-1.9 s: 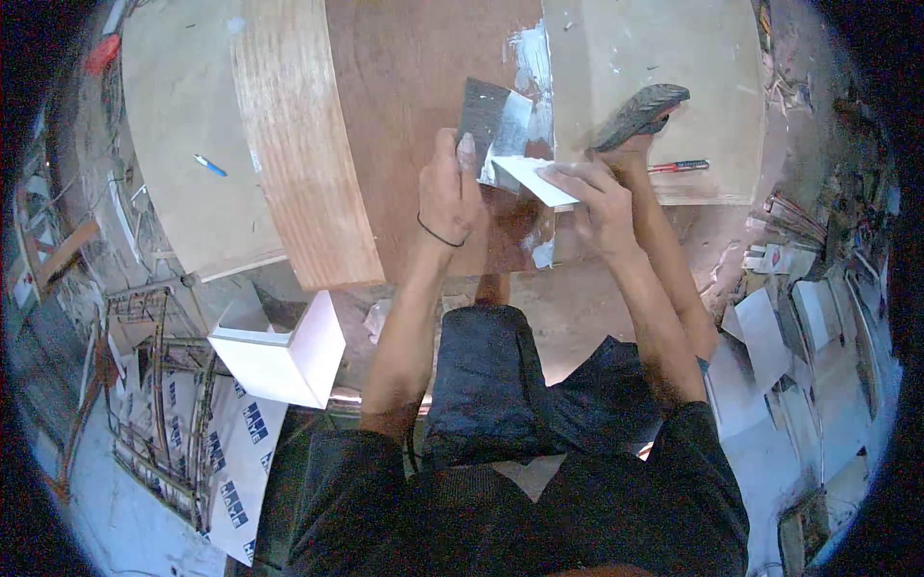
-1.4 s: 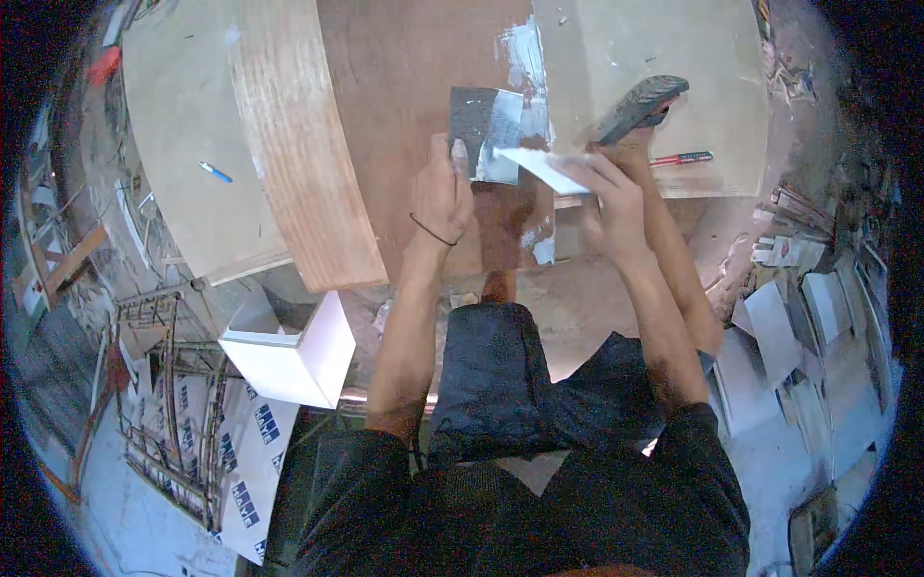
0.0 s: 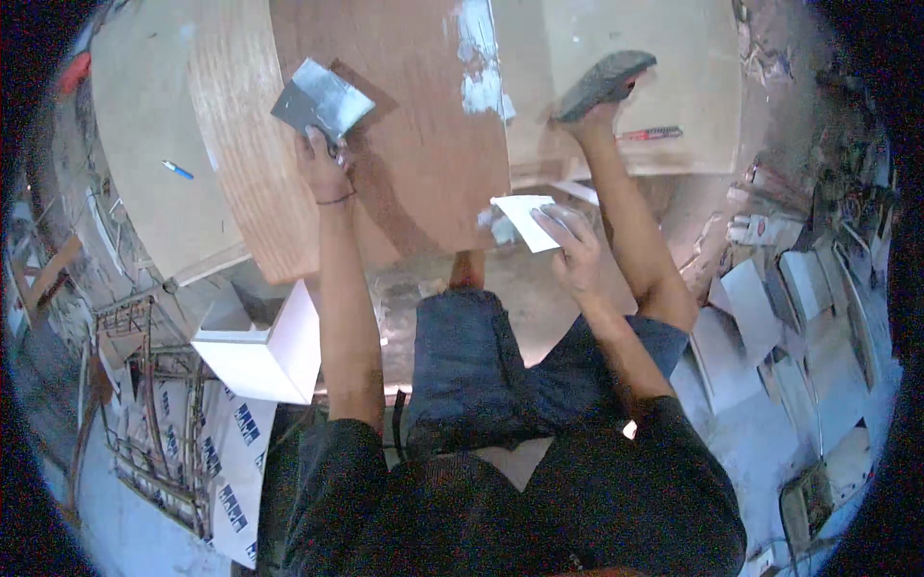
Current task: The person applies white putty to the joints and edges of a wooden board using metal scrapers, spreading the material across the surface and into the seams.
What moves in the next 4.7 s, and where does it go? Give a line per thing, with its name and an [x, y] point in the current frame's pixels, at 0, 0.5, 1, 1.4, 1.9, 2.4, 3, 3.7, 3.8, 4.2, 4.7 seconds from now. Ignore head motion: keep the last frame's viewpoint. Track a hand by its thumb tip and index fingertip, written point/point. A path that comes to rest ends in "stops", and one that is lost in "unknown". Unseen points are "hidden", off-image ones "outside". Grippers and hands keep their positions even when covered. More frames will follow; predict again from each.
metal putty scraper blade: [531, 221] [509, 75] [490, 29] [476, 21] [494, 105] [482, 18] outside [529, 132] [534, 159] [519, 228] [529, 231]
right hand: [563, 238]/[538, 206] [539, 92]/[516, 63] [518, 46]/[494, 22] [518, 33]/[486, 10] [541, 84]/[509, 79] [524, 22]/[489, 7] outside [565, 144]/[536, 122] [565, 174]/[538, 149] [540, 241]/[519, 221] [556, 244]/[532, 227]

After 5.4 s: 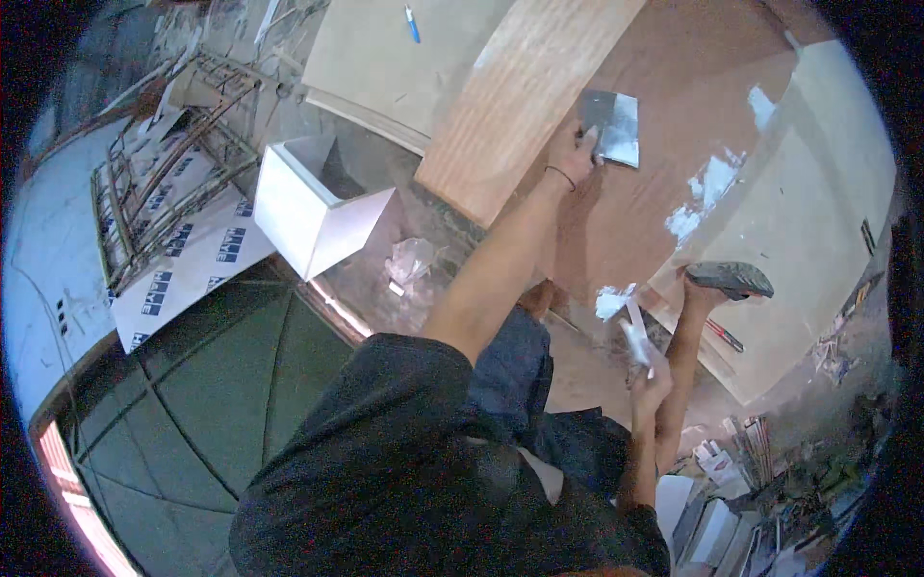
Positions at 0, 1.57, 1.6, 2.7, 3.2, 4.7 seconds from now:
metal putty scraper blade: [609, 127] [579, 113] [579, 113] [582, 109] [581, 114] [590, 138]
metal putty scraper blade: [637, 335] [667, 245] [660, 246] [611, 308] [688, 298] outside
left hand: [594, 127]/[592, 133] [572, 116]/[566, 121] [571, 117]/[566, 122] [572, 117]/[571, 121] [567, 116]/[568, 123] [580, 139]/[577, 156]
right hand: [642, 360]/[648, 342] [669, 250]/[675, 239] [663, 257]/[670, 246] [612, 322]/[618, 309] [683, 304]/[684, 297] [723, 14]/outside

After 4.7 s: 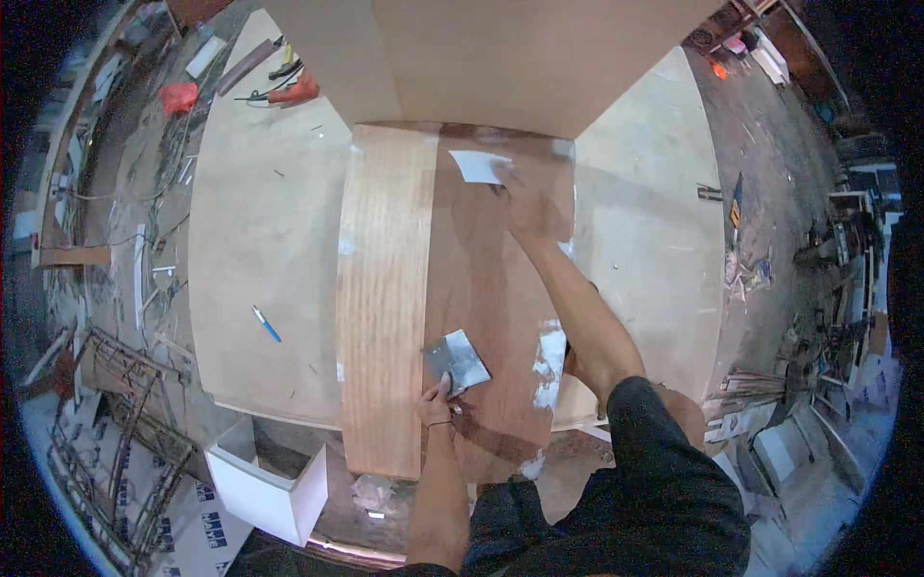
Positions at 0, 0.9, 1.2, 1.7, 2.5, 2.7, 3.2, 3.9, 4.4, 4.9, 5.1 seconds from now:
metal putty scraper blade: [479, 167] [428, 153] [431, 125] [442, 121] [415, 120] [431, 159] [500, 131] [521, 201] [559, 149] [556, 186] [567, 147]
right hand: [506, 184]/[500, 163] [444, 161]/[438, 144] [463, 125]/[455, 114] [459, 124]/[456, 117] [426, 125]/[425, 122] [447, 160]/[437, 153] [514, 138]/[518, 128] [545, 197]/[531, 185] [579, 160]/[572, 145] [585, 187]/[568, 170] [592, 159]/[578, 139]

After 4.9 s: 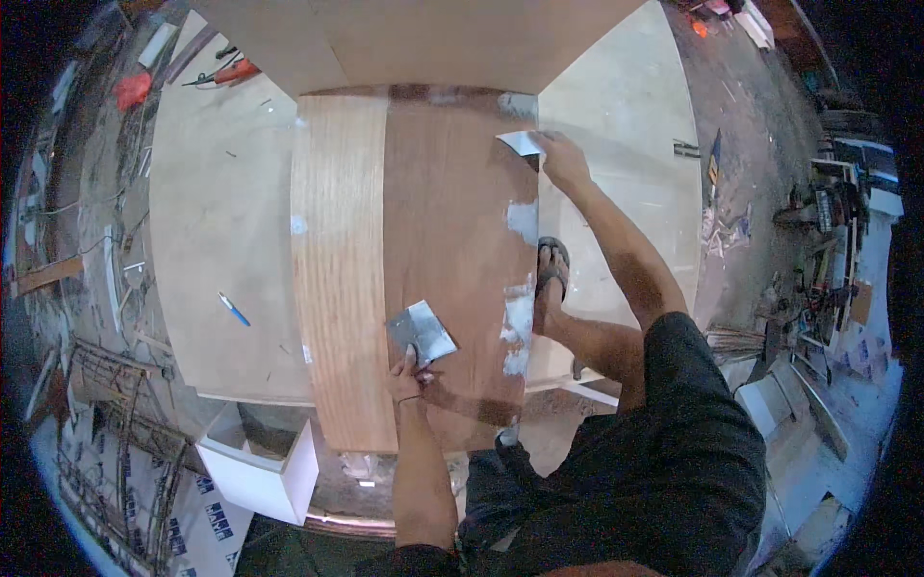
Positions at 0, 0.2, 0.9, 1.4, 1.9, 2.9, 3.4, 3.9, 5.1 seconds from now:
metal putty scraper blade: [420, 333] [424, 331] [426, 336] [427, 316] [387, 363] [428, 389] [532, 573] outside outside
metal putty scraper blade: [521, 143] [532, 102] [529, 97] [534, 162] [600, 233] [726, 443] [656, 563] outside outside
left hand: [411, 345]/[419, 353] [413, 345]/[421, 351] [416, 347]/[424, 355] [422, 327]/[424, 332] [378, 373]/[384, 374] [427, 411]/[416, 394] outside/[484, 567] outside outside
right hand: [552, 144]/[534, 126] [560, 115]/[544, 94] [547, 105]/[540, 93] [567, 153]/[553, 143] [692, 353]/[698, 349] [713, 457]/[719, 441] [643, 570]/[652, 559] outside outside

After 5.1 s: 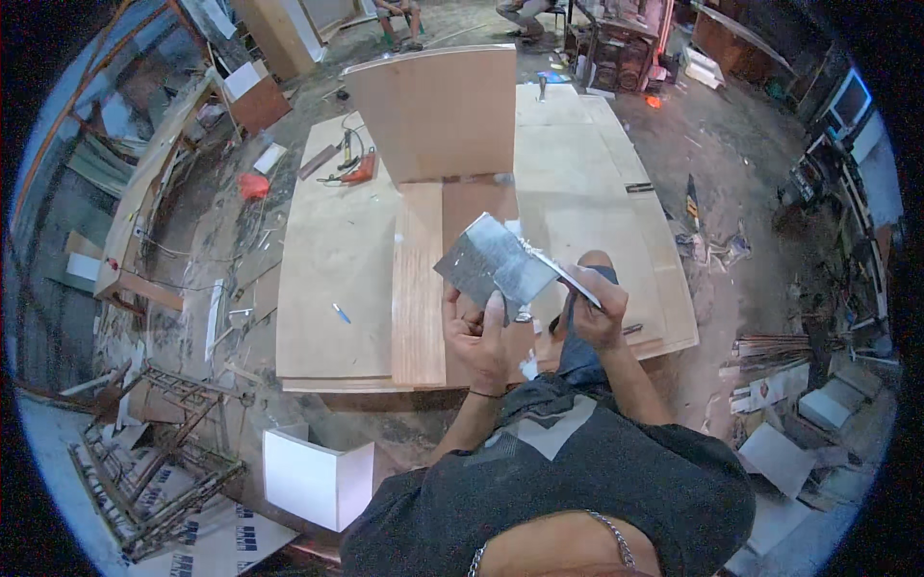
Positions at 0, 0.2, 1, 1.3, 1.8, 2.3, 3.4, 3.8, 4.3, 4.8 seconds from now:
metal putty scraper blade: [495, 265] [487, 263] [489, 245] [552, 194] [566, 142] [601, 36] [293, 96] [162, 177] [185, 143] [210, 93]
metal putty scraper blade: [564, 276] [562, 275] [585, 289] [647, 211] [633, 152] [657, 107] [556, 124] [394, 106] [357, 99] [360, 110]
left hand: [496, 296]/[462, 276] [489, 292]/[458, 272] [484, 266]/[461, 250] [549, 211]/[527, 195] [573, 156]/[540, 150] [608, 46]/[577, 44] [308, 102]/[303, 105] [170, 170]/[168, 194] [190, 142]/[190, 153] [220, 96]/[217, 101]
right hand: [582, 280]/[570, 263] [580, 280]/[569, 261] [589, 302]/[593, 292] [639, 221]/[638, 216] [620, 166]/[620, 158] [652, 107]/[645, 105] [554, 140]/[566, 125] [394, 101]/[403, 104] [358, 94]/[367, 101] [360, 108]/[370, 112]

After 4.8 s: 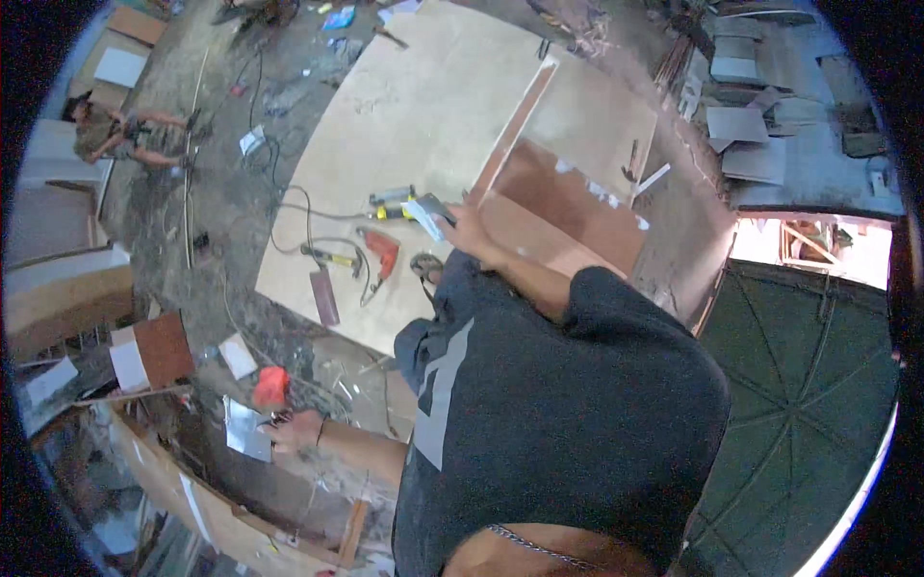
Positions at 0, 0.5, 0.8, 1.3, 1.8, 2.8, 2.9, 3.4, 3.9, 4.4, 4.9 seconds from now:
metal putty scraper blade: [248, 430] [183, 320] [214, 204] [306, 68] outside outside outside [693, 14] [717, 105] [708, 117] [663, 127]
metal putty scraper blade: [430, 215] [472, 212] [531, 237] [565, 177] [611, 214] [553, 136] [546, 139] [543, 143] [636, 88] [652, 50] [641, 56]
left hand: [264, 413]/[264, 420] [195, 317]/[195, 325] [223, 217]/[222, 221] [308, 83]/[300, 86] outside outside outside [682, 8]/[680, 10] [725, 100]/[726, 114] [722, 123]/[716, 131] [685, 138]/[673, 151]
right hand: [435, 214]/[439, 206] [475, 210]/[476, 211] [534, 239]/[538, 234] [568, 178]/[569, 179] [608, 204]/[621, 223] [530, 125]/[559, 143] [520, 122]/[551, 142] [525, 121]/[544, 145] [629, 77]/[635, 92] [644, 42]/[646, 46] [647, 52]/[630, 46]

